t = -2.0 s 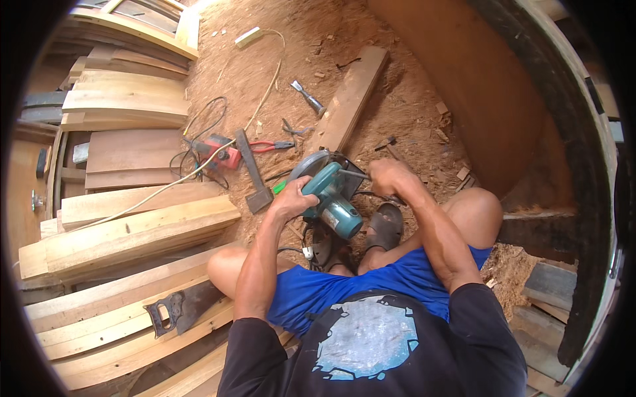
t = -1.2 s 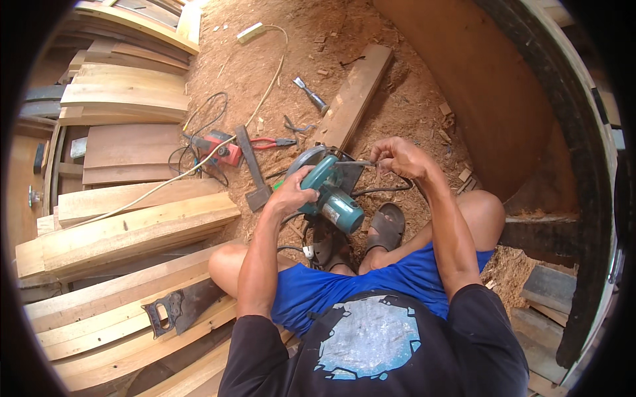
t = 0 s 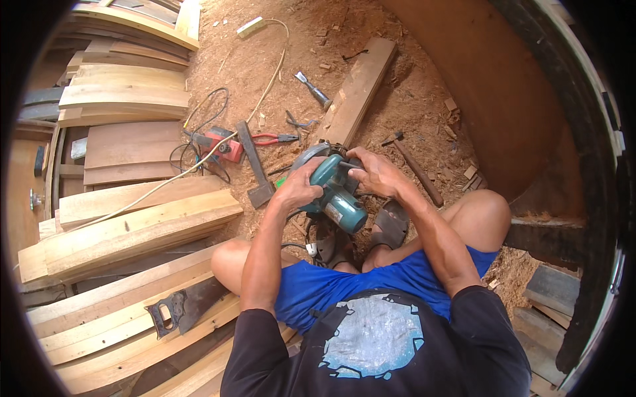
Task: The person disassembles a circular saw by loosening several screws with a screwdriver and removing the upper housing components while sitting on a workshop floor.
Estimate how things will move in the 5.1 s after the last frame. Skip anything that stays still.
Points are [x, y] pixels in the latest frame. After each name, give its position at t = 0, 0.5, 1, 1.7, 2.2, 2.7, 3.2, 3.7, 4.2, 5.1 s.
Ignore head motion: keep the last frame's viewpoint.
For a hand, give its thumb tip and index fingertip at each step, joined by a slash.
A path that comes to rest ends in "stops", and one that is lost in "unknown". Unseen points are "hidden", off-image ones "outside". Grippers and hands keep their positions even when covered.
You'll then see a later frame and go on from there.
teal circular saw: [332, 187] [327, 195] [320, 197] [315, 189] [320, 190] [322, 183] [325, 185] [323, 186] [321, 186] [314, 186]
left hand: [320, 192]/[326, 159] [315, 192]/[323, 165] [312, 193]/[315, 168] [304, 192]/[305, 173] [310, 195]/[313, 172] [313, 188]/[316, 165] [314, 179]/[317, 162] [314, 176]/[317, 159] [314, 177]/[317, 160] [306, 174]/[309, 161]
right hand: [352, 172]/[348, 158] [355, 187]/[336, 178] [381, 156]/[376, 152] [420, 148]/[423, 148] [441, 131]/[441, 130] [430, 148]/[430, 145] [426, 133]/[428, 131] [331, 167]/[330, 163] [328, 160]/[328, 156] [320, 172]/[320, 168]

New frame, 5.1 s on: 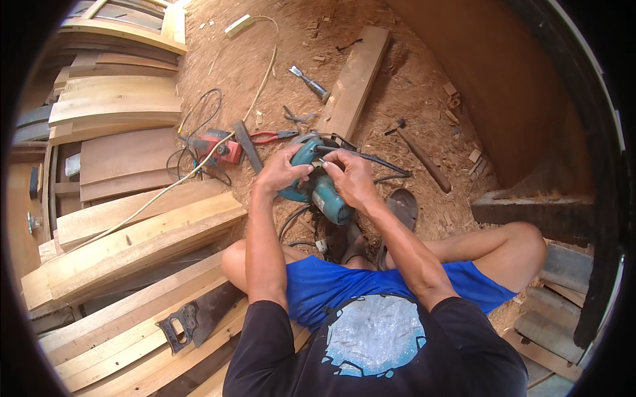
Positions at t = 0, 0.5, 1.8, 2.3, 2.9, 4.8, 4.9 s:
left hand: [311, 169]/[313, 156] [314, 169]/[317, 155] [321, 167]/[320, 151] [322, 169]/[321, 155] [323, 166]/[324, 151] [330, 157]/[317, 149] [330, 157]/[318, 145]
right hand: [326, 166]/[327, 162] [317, 155]/[317, 154] [322, 152]/[332, 153] [320, 152]/[331, 153] [322, 156]/[332, 159] [396, 199]/[392, 163] [385, 192]/[375, 169]

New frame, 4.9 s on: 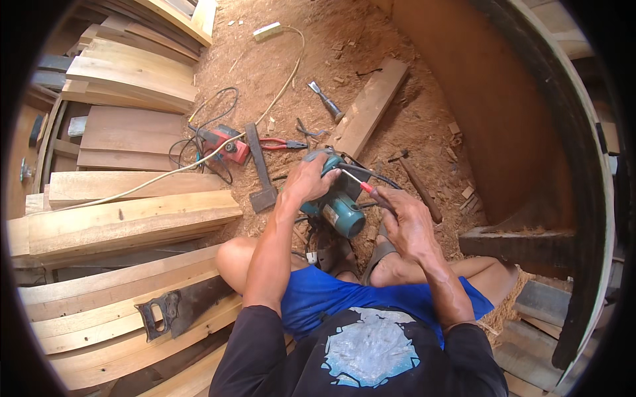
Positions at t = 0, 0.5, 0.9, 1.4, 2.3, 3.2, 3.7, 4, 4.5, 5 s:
right hand: [387, 211]/[381, 189] [378, 199]/[370, 184] [378, 200]/[369, 184] [379, 201]/[371, 186] [375, 200]/[375, 181] [386, 199]/[387, 193] stops

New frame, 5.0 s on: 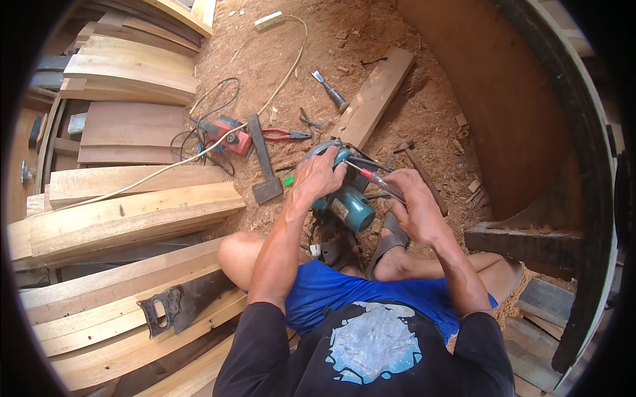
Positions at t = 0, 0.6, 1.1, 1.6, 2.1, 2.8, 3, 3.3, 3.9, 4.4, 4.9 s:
left hand: [341, 165]/[332, 154] [344, 166]/[335, 155] [346, 170]/[336, 155] [341, 176]/[332, 159] stops
right hand: [389, 192]/[392, 171] [385, 192]/[388, 179] [387, 198]/[386, 181] [387, 191]/[382, 176] [382, 200]/[380, 180] [386, 189]/[381, 183] [386, 205]/[385, 179] [386, 188]/[380, 184] [387, 191]/[382, 184] [392, 184]/[387, 181] [384, 203]/[377, 178]

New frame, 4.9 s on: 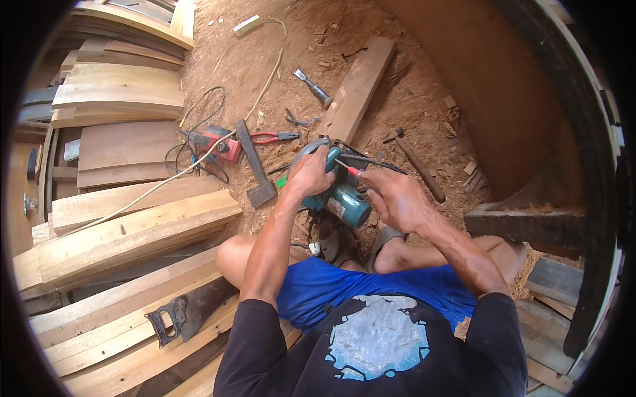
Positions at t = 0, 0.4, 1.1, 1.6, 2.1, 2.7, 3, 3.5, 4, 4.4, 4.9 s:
right hand: [373, 196]/[363, 172] [373, 181]/[370, 169] [375, 191]/[369, 169] [371, 181]/[370, 165] [370, 176]/[368, 169] [369, 199]/[361, 180] [371, 183]/[368, 181] [373, 200]/[362, 179] [375, 194]/[366, 168] [367, 190]/[362, 176] [367, 201]/[361, 184]

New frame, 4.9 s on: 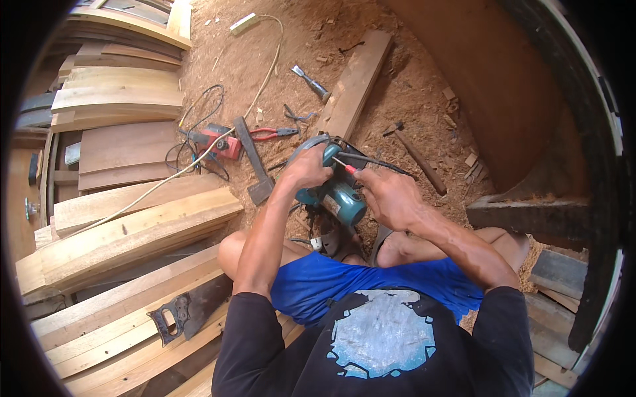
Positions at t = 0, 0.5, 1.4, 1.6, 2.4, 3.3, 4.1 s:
teal circular saw: [331, 181] [330, 181] [333, 182] [333, 182] [331, 180] [329, 193] [351, 177]
red-handled screwdriver: [354, 172] [356, 174] [355, 172] [357, 173] [408, 157] hidden [410, 198]
left hand: [329, 172]/[326, 157] [329, 172]/[326, 154] [328, 171]/[326, 154] [330, 172]/[327, 155] [329, 169]/[327, 156] [316, 195]/[311, 180] [342, 159]/[337, 147]
right hand: [368, 194]/[361, 176] [369, 190]/[362, 169] [374, 196]/[365, 175] [371, 194]/[364, 173] [407, 171]/[406, 151] [345, 189]/[347, 172] [352, 158]/[338, 134]

